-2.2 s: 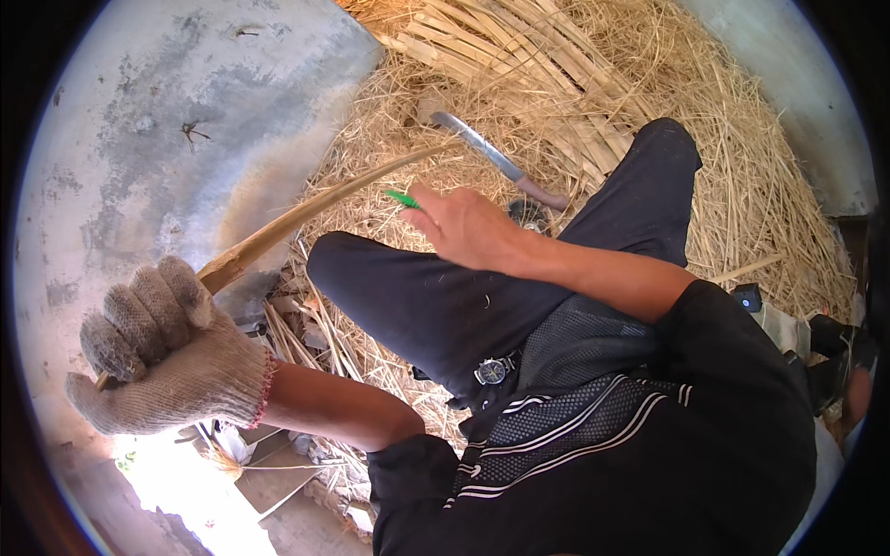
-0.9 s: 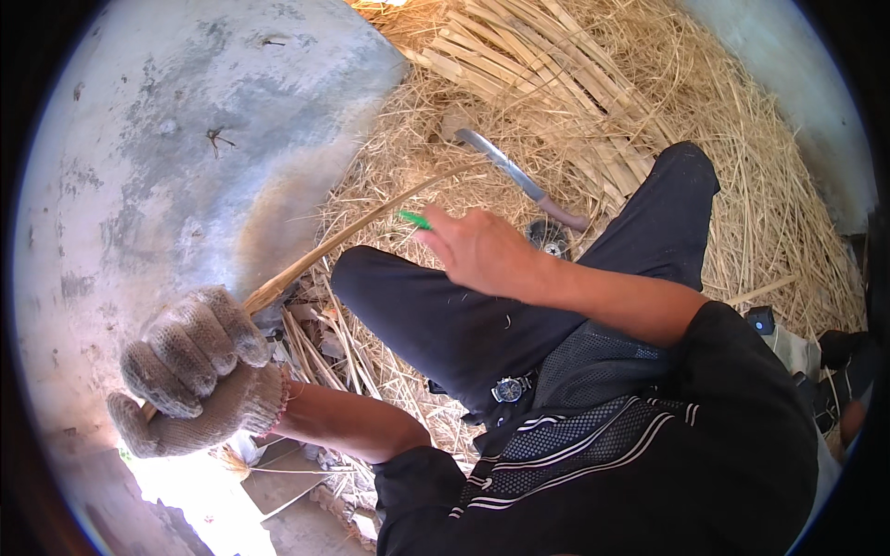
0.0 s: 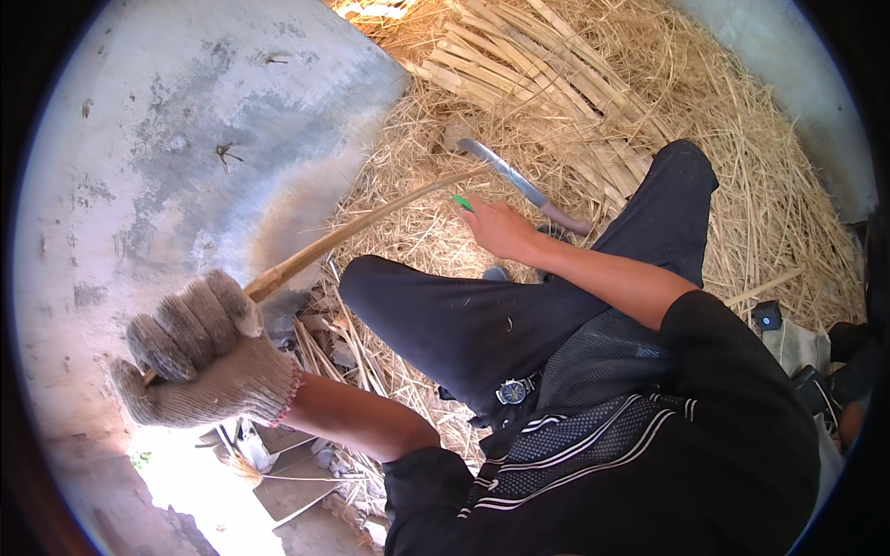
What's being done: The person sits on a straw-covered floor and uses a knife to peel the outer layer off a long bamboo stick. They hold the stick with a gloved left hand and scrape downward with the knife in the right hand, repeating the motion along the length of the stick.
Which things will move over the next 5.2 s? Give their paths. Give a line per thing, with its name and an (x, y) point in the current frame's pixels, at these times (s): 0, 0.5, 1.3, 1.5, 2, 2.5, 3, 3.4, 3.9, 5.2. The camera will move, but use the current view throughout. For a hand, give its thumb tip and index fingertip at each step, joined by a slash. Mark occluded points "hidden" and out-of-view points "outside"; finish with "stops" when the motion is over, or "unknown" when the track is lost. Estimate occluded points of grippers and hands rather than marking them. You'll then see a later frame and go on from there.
long bamboo strip: (338, 236) (338, 244) (329, 273) (326, 285) (350, 285) (347, 267) (362, 264) (370, 249) (349, 258) (341, 274)
small green-handled knife: (460, 200) (447, 202) (417, 220) (417, 226) (397, 236) (440, 206) (480, 201) (462, 214) (433, 212) (387, 274)
left hand: (117, 360)/(181, 380) (128, 363)/(187, 384) (152, 378)/(200, 398) (150, 385)/(201, 404) (137, 398)/(213, 413) (130, 364)/(192, 385) (126, 382)/(202, 404) (121, 381)/(202, 403) (134, 391)/(201, 409) (137, 409)/(218, 423)
right hand: (456, 218)/(467, 215) (447, 217)/(455, 211) (431, 240)/(441, 224) (419, 250)/(430, 236) (424, 252)/(437, 239) (457, 230)/(460, 210) (478, 219)/(478, 203) (466, 237)/(469, 224) (444, 230)/(448, 220) (412, 287)/(424, 269)

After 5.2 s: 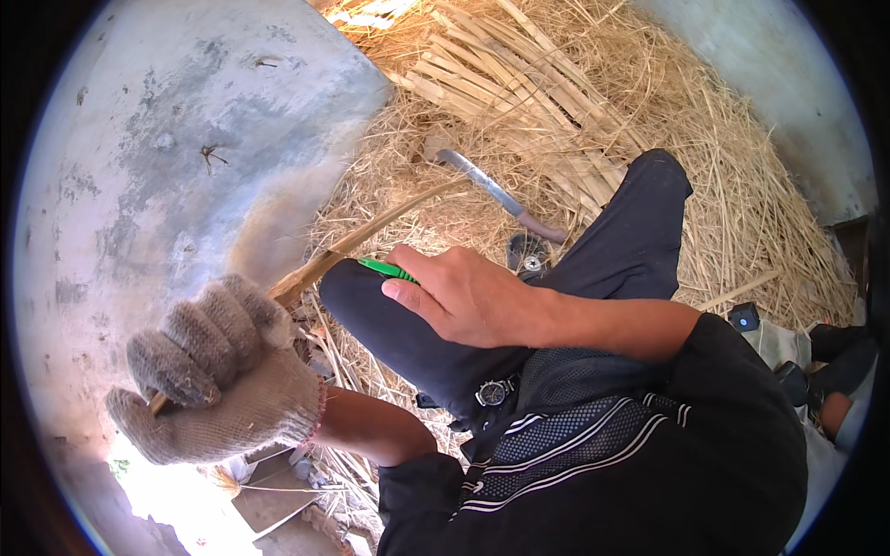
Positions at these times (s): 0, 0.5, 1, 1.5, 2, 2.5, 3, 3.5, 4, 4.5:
long bamboo strip: (338, 252) (353, 256) (341, 282) (346, 298) (343, 284) (346, 289) (358, 289) (337, 329) (362, 335) (328, 295)
small green-handled knife: (375, 265) (405, 242) (373, 282) (436, 228) (419, 244) (385, 275) (398, 237) (413, 234) (411, 244) (406, 209)
left hand: (117, 379)/(201, 401) (120, 368)/(208, 395) (128, 380)/(213, 408) (138, 382)/(224, 404) (140, 380)/(207, 401) (148, 389)/(214, 422) (150, 386)/(228, 417) (143, 381)/(216, 405) (158, 396)/(230, 417) (142, 396)/(207, 418)
right hand: (401, 279)/(411, 262) (425, 264)/(432, 248) (400, 302)/(408, 279) (436, 257)/(442, 236) (422, 271)/(433, 254) (405, 292)/(414, 273) (407, 263)/(413, 243) (420, 261)/(420, 236) (420, 270)/(430, 249) (420, 237)/(421, 221)

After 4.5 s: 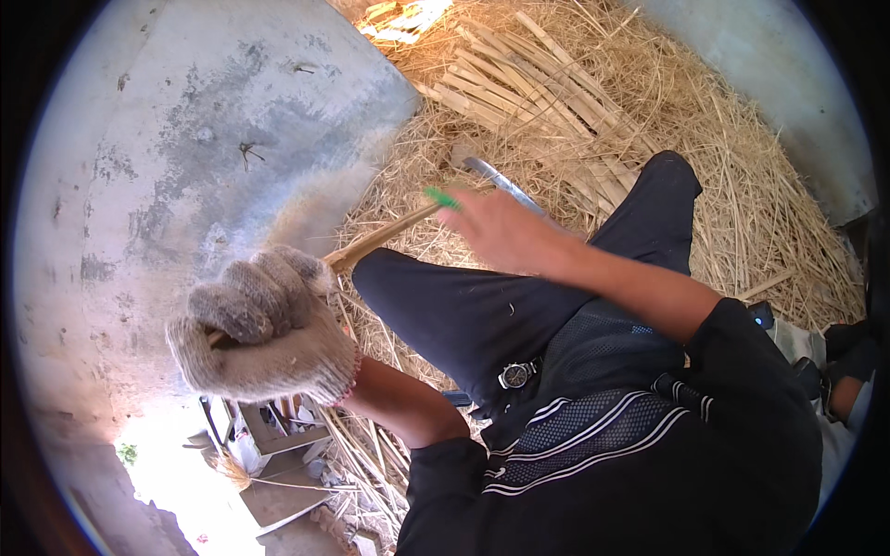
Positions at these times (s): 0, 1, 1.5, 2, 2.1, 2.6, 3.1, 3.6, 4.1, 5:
long bamboo strip: (373, 240) (397, 223) (378, 239) (375, 237) (386, 227) (373, 229) (368, 238) (366, 228) (372, 220) (379, 205)
small green-handled knife: (437, 196) (458, 226) (421, 245) (431, 235) (473, 217) (460, 218) (420, 233) (411, 242) (412, 232) (489, 210)
left hand: (180, 318)/(242, 348) (200, 315)/(269, 359) (199, 321)/(260, 361) (201, 315)/(258, 361) (207, 305)/(262, 348) (194, 316)/(250, 353) (190, 318)/(243, 355) (182, 308)/(239, 340) (183, 294)/(244, 332) (174, 268)/(246, 309)
right hand: (448, 220)/(450, 208) (458, 253)/(471, 245) (439, 262)/(448, 246) (448, 253)/(454, 237) (472, 235)/(479, 223) (459, 240)/(469, 230) (437, 250)/(442, 235) (428, 257)/(433, 245) (430, 247)/(439, 238) (501, 222)/(512, 220)

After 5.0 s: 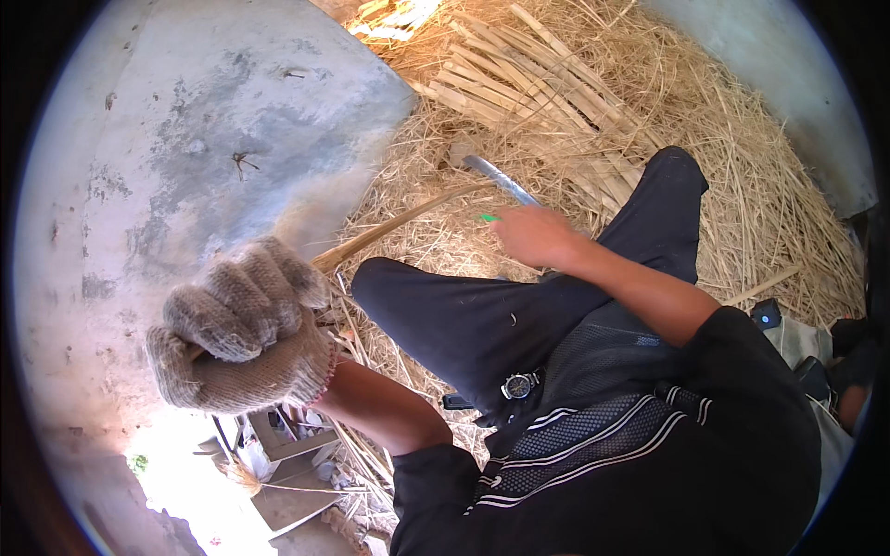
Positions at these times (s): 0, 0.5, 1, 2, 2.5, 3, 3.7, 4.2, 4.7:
long bamboo strip: (362, 242) (387, 166) (400, 166) (348, 264) (354, 255) (347, 268) (363, 263) (343, 261) (346, 258)
small green-handled knife: (487, 218) (425, 202) (449, 184) (396, 254) (442, 224) (419, 238) (462, 221) (400, 242) (439, 221)
left hand: (161, 323)/(236, 358) (128, 172)/(215, 221) (150, 131)/(223, 184) (173, 355)/(232, 382) (176, 359)/(235, 377) (186, 358)/(240, 386) (189, 354)/(254, 385) (169, 339)/(226, 361) (175, 339)/(227, 367)
right hand: (499, 231)/(510, 227) (440, 224)/(450, 222) (447, 204)/(457, 205) (413, 250)/(424, 250) (433, 236)/(449, 241) (425, 244)/(444, 249) (456, 229)/(468, 234) (416, 244)/(433, 248) (437, 233)/(458, 239)

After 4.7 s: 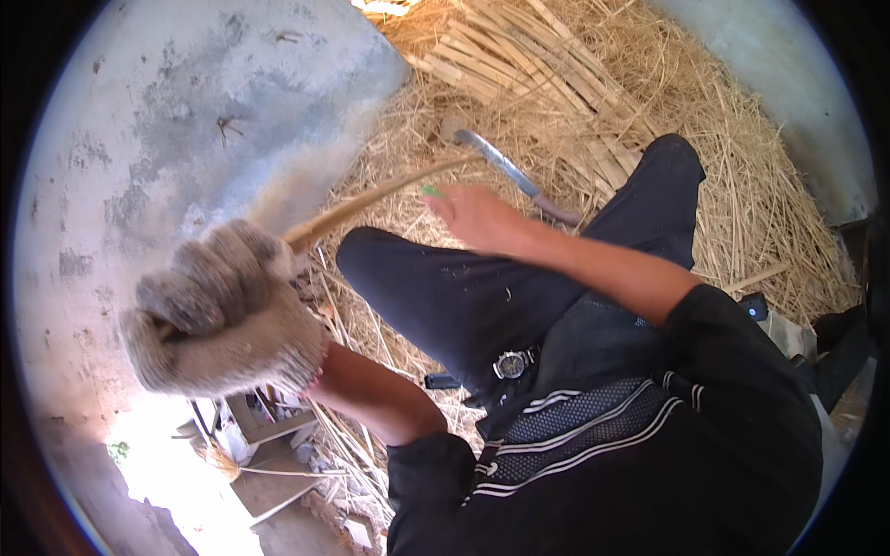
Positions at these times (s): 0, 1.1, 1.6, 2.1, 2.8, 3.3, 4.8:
long bamboo strip: (341, 213) (323, 231) (333, 227) (322, 240) (325, 230) (325, 230) (338, 222)
small green-handled knife: (431, 190) (425, 194) (455, 192) (402, 215) (405, 206) (408, 215) (412, 198)
left hand: (141, 307)/(199, 340) (148, 322)/(202, 353) (151, 331)/(214, 360) (153, 341)/(212, 368) (152, 329)/(204, 358) (143, 324)/(203, 359) (141, 328)/(204, 359)
right hand: (430, 202)/(449, 211) (422, 207)/(441, 210) (443, 201)/(466, 211) (404, 224)/(424, 232) (401, 223)/(425, 228) (418, 212)/(441, 226) (424, 200)/(439, 215)

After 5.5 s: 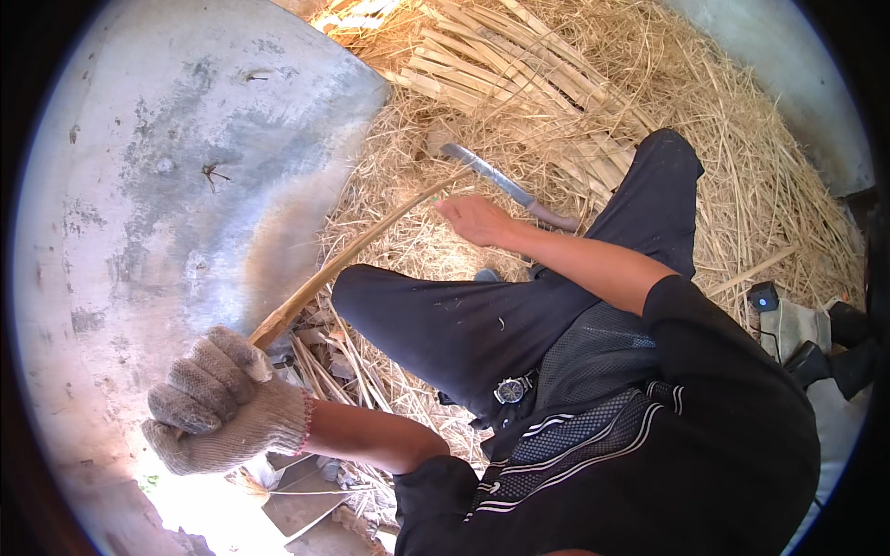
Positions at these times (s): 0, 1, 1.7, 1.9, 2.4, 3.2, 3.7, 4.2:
long bamboo strip: (321, 278) (325, 300) (346, 325) (344, 334) (334, 328) (345, 310) (326, 313) (317, 304)
small green-handled knife: (441, 203) (407, 233) (392, 308) (392, 305) (407, 273) (436, 230) (405, 259) (407, 241)
left hand: (146, 412)/(208, 430) (182, 447)/(233, 450) (235, 510)/(301, 492) (246, 508)/(309, 496) (214, 489)/(273, 482) (206, 483)/(267, 476) (189, 456)/(242, 460) (174, 443)/(230, 450)
right hand: (443, 207)/(458, 224) (410, 245)/(429, 242) (404, 333)/(437, 322) (411, 331)/(443, 318) (414, 293)/(444, 284) (436, 241)/(448, 238) (412, 269)/(435, 267) (413, 257)/(438, 256)

